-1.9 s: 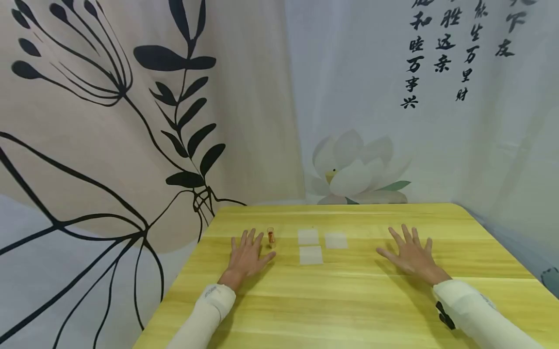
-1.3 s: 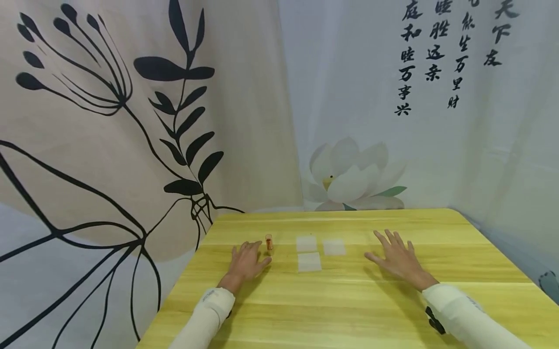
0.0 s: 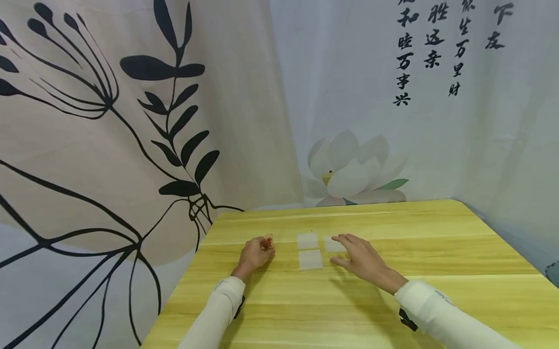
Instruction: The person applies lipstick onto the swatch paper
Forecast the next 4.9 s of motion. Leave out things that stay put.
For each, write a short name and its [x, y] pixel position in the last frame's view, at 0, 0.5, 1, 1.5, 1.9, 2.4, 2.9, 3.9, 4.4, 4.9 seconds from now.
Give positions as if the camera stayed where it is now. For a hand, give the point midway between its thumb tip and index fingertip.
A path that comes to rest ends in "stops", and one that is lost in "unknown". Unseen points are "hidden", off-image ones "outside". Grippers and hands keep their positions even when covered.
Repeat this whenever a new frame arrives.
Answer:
red lipstick in a metallic tube: [269, 244] [289, 237] [314, 244] [317, 249] [317, 250] [315, 251] [315, 251] [316, 252] [316, 248] [309, 245]
clear orange-tinted lipstick cap: [269, 238] [291, 231] [321, 238] [323, 245] [323, 246] [321, 246] [321, 247] [322, 247] [327, 239] [346, 226]
left hand: [267, 249] [287, 242] [311, 249] [314, 253] [314, 254] [312, 254] [312, 255] [312, 256] [311, 254] [305, 255]
right hand: [325, 249] [324, 241] [317, 238] [317, 245] [317, 247] [315, 247] [315, 247] [317, 247] [320, 239] [344, 222]

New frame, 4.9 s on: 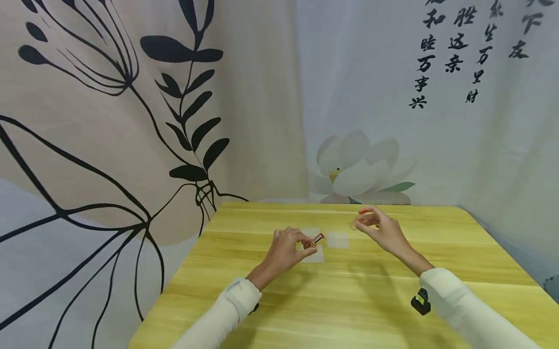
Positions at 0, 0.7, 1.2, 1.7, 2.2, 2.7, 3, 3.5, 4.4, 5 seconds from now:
clear orange-tinted lipstick cap: [355, 224] [382, 240] [384, 245] stops
right hand: [352, 220] [375, 240] [378, 245] [373, 233] [325, 230] [311, 233] stops

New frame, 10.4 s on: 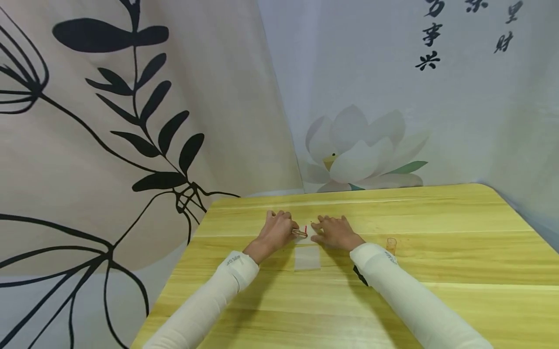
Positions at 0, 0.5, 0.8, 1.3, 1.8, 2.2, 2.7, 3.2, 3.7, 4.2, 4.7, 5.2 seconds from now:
red lipstick in a metallic tube: [298, 233] [298, 236] [298, 237] [297, 236] [294, 231] [296, 228] [317, 228] [327, 228] [330, 227] stops
left hand: [292, 234] [292, 237] [292, 239] [291, 238] [287, 231] [291, 230] [312, 229] [322, 229] [324, 228] [325, 227] [325, 229] [325, 231]
right hand: [306, 231] [306, 231] [307, 230] [307, 231] [306, 230] [315, 225] [339, 236] stops

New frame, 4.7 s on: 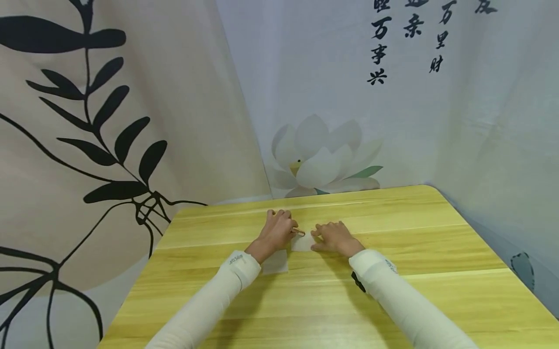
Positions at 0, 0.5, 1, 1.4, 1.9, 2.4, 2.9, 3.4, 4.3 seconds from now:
red lipstick in a metallic tube: [297, 231] [298, 233] [297, 235] [297, 238] [298, 240] [297, 241] [297, 243] [297, 245] [290, 240]
left hand: [291, 232] [291, 234] [291, 237] [290, 238] [291, 240] [290, 241] [290, 244] [290, 247] [283, 242]

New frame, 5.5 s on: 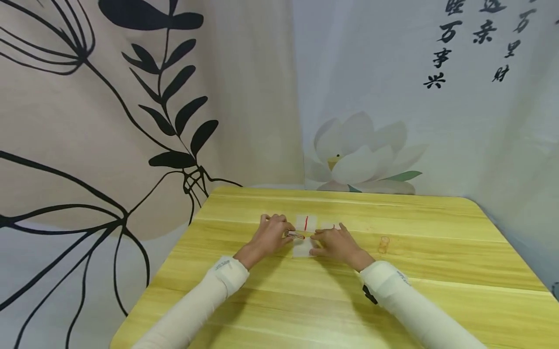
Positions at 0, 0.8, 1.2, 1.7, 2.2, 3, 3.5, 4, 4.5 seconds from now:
red lipstick in a metallic tube: [295, 235] [299, 235] [299, 237] [299, 239] [300, 241] [300, 244] stops
left hand: [289, 236] [293, 237] [293, 238] [293, 240] [293, 242] [292, 245] [292, 247] stops

